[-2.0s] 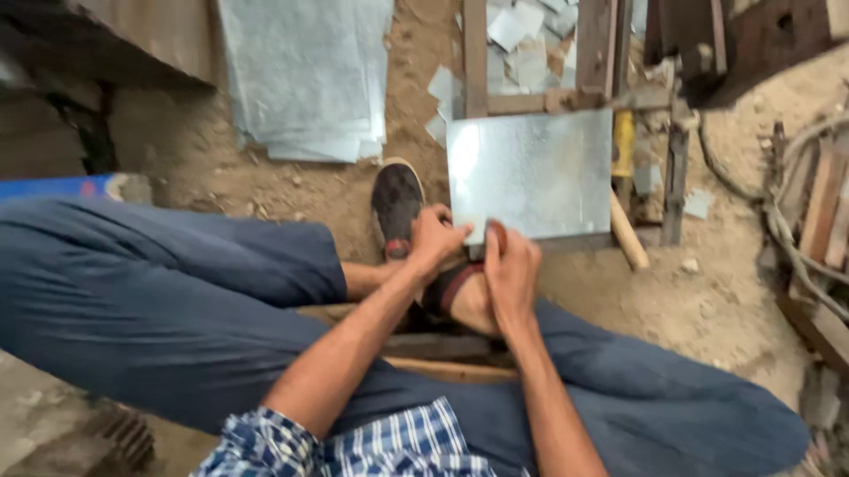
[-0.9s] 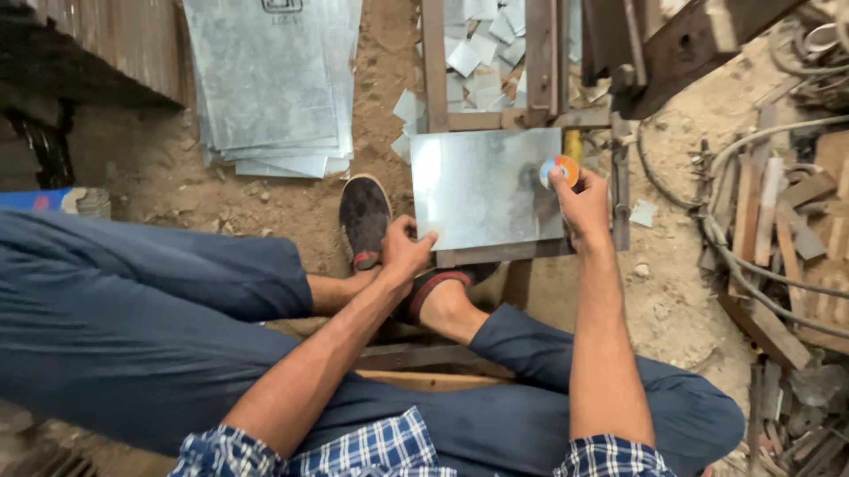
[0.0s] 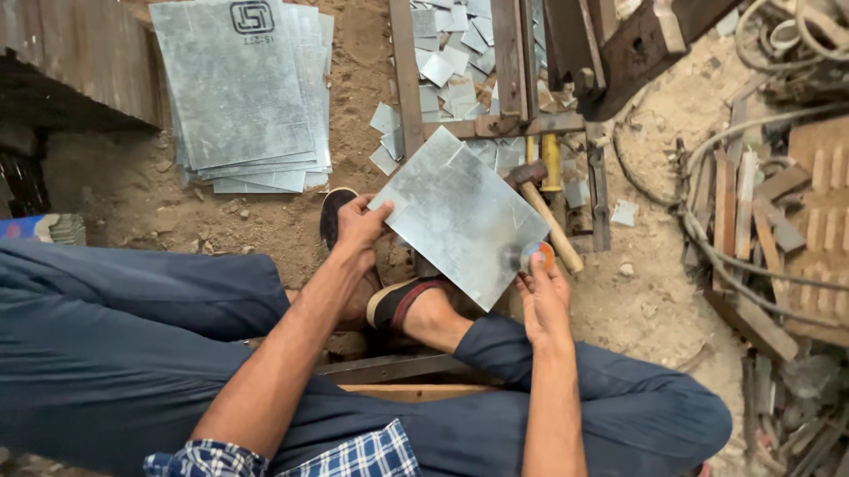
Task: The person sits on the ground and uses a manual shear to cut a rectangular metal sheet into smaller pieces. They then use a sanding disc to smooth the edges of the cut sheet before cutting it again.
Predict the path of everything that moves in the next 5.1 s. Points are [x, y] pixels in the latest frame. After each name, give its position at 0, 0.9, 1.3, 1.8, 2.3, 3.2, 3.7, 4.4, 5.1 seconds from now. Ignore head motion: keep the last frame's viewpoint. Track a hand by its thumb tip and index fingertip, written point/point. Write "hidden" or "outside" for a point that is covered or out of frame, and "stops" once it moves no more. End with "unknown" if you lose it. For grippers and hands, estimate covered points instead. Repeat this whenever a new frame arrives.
rectangular galvanized metal sheet: [459, 216] [465, 192] [465, 187] [465, 188] [464, 188] [461, 200] [465, 203] [436, 167] [437, 162]
orange sanding disc: [537, 258] [433, 181] [402, 174] [417, 188] [413, 182] [530, 232] [526, 169] [493, 191] [502, 227]
small square metal piece: [386, 207] [398, 193] [397, 195] [403, 198] [402, 194] [389, 194] [402, 220] [372, 124] [378, 216]
left hand: [392, 202]/[390, 197] [400, 192]/[396, 186] [404, 195]/[398, 190] [408, 195]/[398, 190] [408, 196]/[401, 190] [396, 188]/[394, 182] [399, 216]/[406, 216] [372, 115]/[382, 121] [372, 212]/[371, 207]
right hand: [538, 258]/[534, 253] [432, 188]/[441, 184] [407, 181]/[411, 180] [408, 181]/[411, 182] [408, 184]/[411, 184] [524, 234]/[534, 230] [521, 172]/[524, 163] [486, 190]/[484, 184] [500, 234]/[506, 221]

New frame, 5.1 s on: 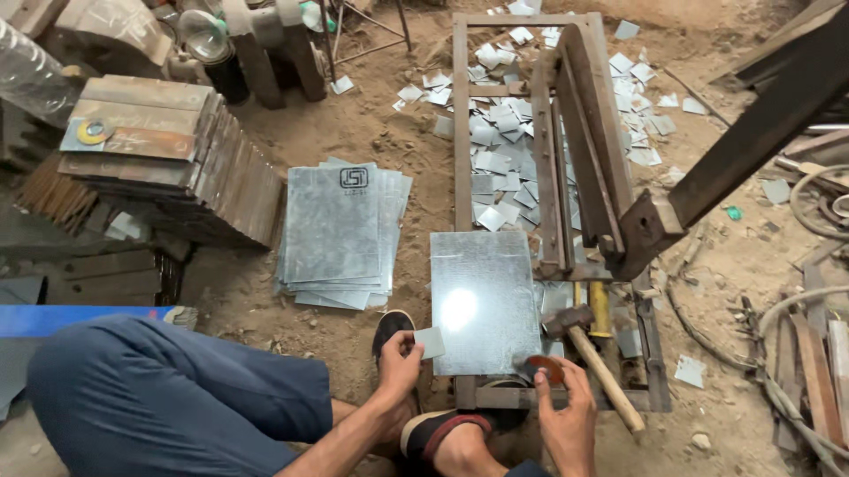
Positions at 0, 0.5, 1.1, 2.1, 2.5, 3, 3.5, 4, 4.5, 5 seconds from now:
orange sanding disc: [544, 370] [542, 374] [550, 375] [551, 374] [549, 374] [548, 372] hidden hidden hidden [489, 373]
small square metal piece: [428, 342] [433, 352] [433, 363] [445, 361] stops
left hand: [423, 338]/[424, 333] [424, 351]/[418, 340] [424, 364]/[420, 357] [434, 360]/[427, 359] [434, 359]/[428, 357] [435, 360]/[429, 356] [437, 360]/[430, 356] [438, 359]/[430, 355] [437, 359]/[430, 356] [448, 353]/[437, 350]
right hand: [541, 376]/[548, 364] [538, 376]/[545, 364] [543, 376]/[548, 369] [544, 376]/[550, 369] [543, 376]/[548, 367] [542, 375]/[545, 370] [459, 394]/[454, 386] [454, 385]/[448, 374] [455, 383]/[450, 371] [486, 379]/[488, 368]

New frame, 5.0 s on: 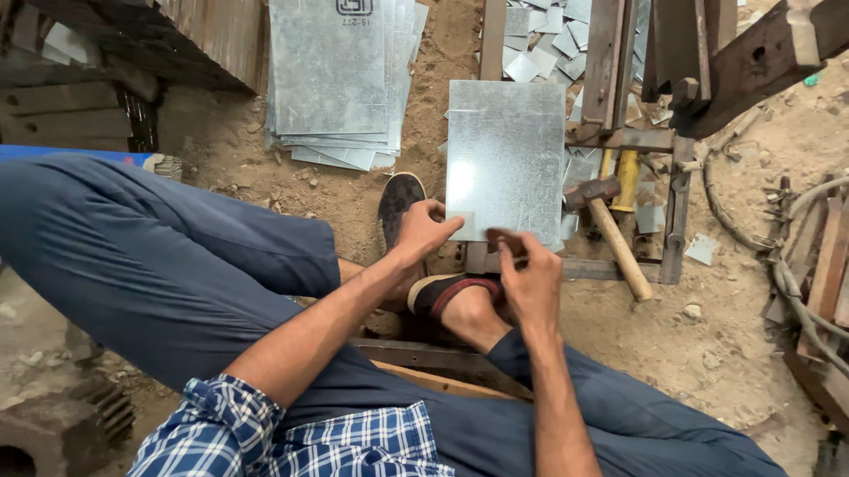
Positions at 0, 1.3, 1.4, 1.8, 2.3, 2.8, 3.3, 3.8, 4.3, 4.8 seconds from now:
orange sanding disc: [505, 240] [487, 224] [487, 219] [484, 233] [486, 228] [485, 223] [487, 229] [488, 227] [488, 224] [567, 154]
left hand: [458, 219]/[446, 216] [470, 231]/[449, 230] [470, 232]/[449, 230] [470, 233]/[451, 227] [471, 232]/[452, 227] [472, 232]/[453, 226] [472, 234]/[452, 228] [472, 230]/[453, 225] [472, 229]/[453, 224] [472, 220]/[454, 212]
right hand: [502, 245]/[504, 235] [484, 225]/[490, 233] [482, 225]/[490, 237] [482, 224]/[486, 226] [483, 223]/[486, 218] [481, 221]/[485, 218] [484, 223]/[489, 220] [481, 222]/[487, 224] [485, 216]/[494, 223] [566, 137]/[563, 152]

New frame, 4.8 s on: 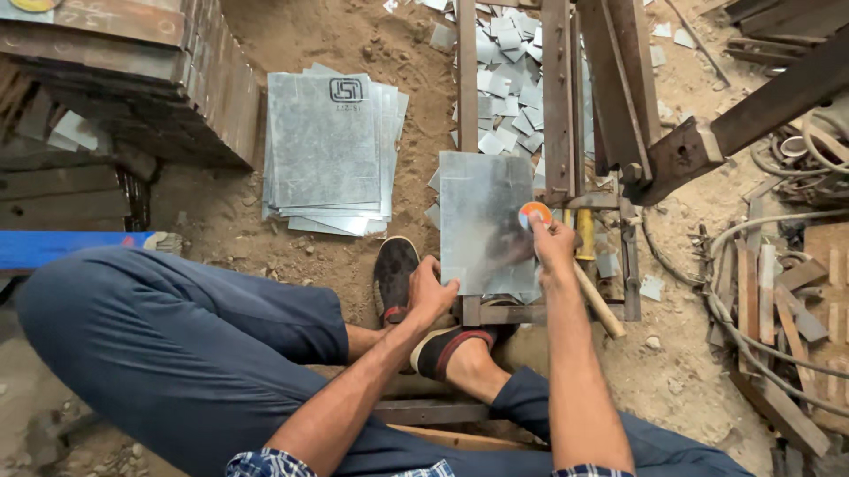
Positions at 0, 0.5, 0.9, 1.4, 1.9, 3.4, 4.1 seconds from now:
rectangular galvanized metal sheet: [488, 223] [438, 257] [473, 267] [485, 260] [493, 263] stops
orange sanding disc: [535, 216] [500, 284] [523, 301] [528, 313] [459, 255] [450, 261] [448, 259]
small square metal piece: [454, 281] [365, 280] [411, 251] [417, 246] [422, 250] [428, 255] [426, 256]
left hand: [457, 276]/[439, 270] [376, 284]/[372, 269] [422, 251]/[420, 239] [429, 246]/[424, 235] [431, 251]/[424, 243] [435, 254]/[430, 246] [435, 255]/[427, 249]
right hand: [533, 202]/[531, 214] [500, 283]/[490, 281] [523, 299]/[512, 300] [524, 308]/[522, 305] [456, 260]/[463, 265] [445, 249]/[449, 254] [443, 250]/[446, 250]

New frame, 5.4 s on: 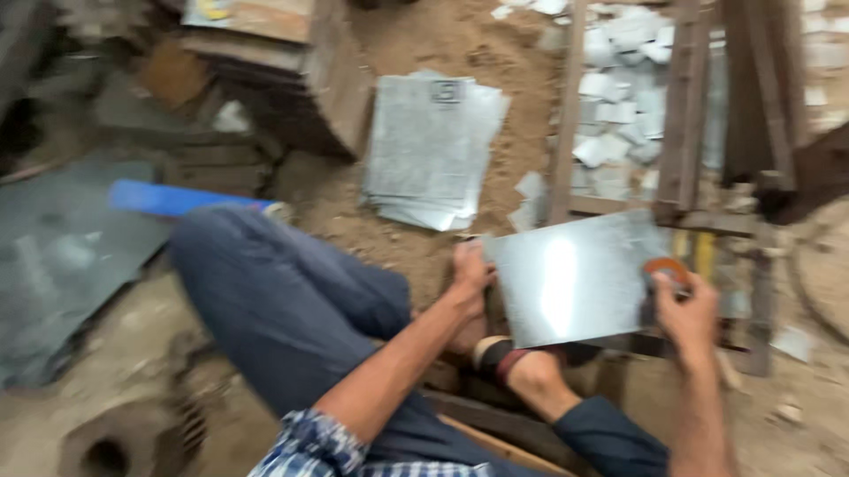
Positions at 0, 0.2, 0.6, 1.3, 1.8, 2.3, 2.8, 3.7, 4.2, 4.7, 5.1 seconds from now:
rectangular galvanized metal sheet: [578, 278] [590, 289] [620, 278] [604, 271] [616, 273] stops
orange sanding disc: [666, 276] [665, 299] [693, 303] [687, 299] [641, 347] [619, 317] [608, 315] hidden hidden hidden hidden
small square metal piece: [495, 252] [500, 243] [553, 216] [548, 224] [515, 302] [536, 302] [539, 303] stops
left hand: [480, 238]/[485, 238] [491, 233]/[498, 235] [548, 206]/[557, 207] [550, 213]/[550, 213] [511, 300]/[504, 293] [528, 294]/[521, 287] stops
right hand: [653, 270]/[667, 271] [658, 297]/[676, 296] [687, 302]/[695, 308] [679, 297]/[697, 299] [635, 347]/[649, 338] [614, 316]/[623, 308] [606, 320]/[610, 312] [549, 324]/[545, 308] stops

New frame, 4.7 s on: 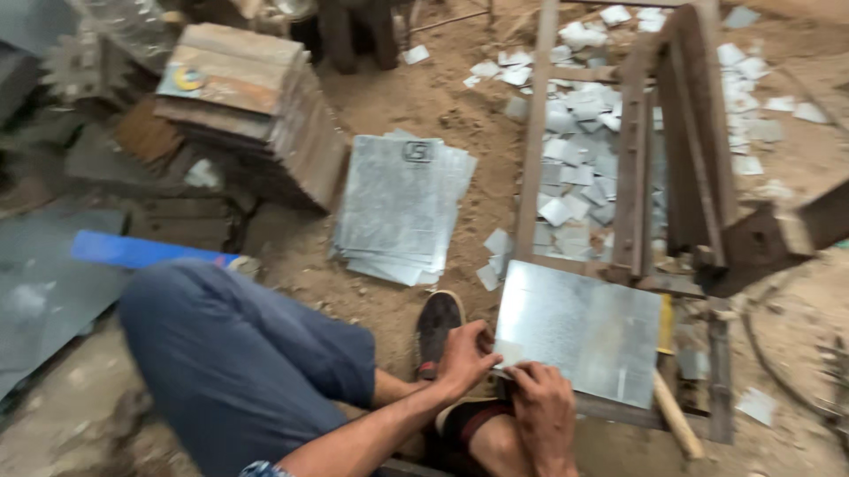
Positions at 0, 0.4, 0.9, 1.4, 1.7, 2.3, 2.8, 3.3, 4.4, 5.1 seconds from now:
orange sanding disc: hidden hidden hidden [594, 370] [557, 375] [565, 384] [572, 391] [537, 381] [535, 381] [538, 355]
left hand: [502, 356]/[489, 344] [500, 353]/[490, 344] [497, 352]/[489, 344] [485, 329]/[489, 341] [506, 351]/[494, 348] [509, 352]/[500, 348] [493, 335]/[498, 342] [515, 362]/[498, 353] [516, 367]/[499, 363] [514, 367]/[496, 362]
right hand: [514, 386]/[509, 369] [514, 384]/[508, 366] [528, 384]/[523, 367] [584, 370]/[592, 364] [553, 377]/[551, 369] [521, 383]/[515, 368] [566, 391]/[573, 389] [532, 379]/[539, 383] [533, 363]/[542, 365] [532, 360]/[538, 368]

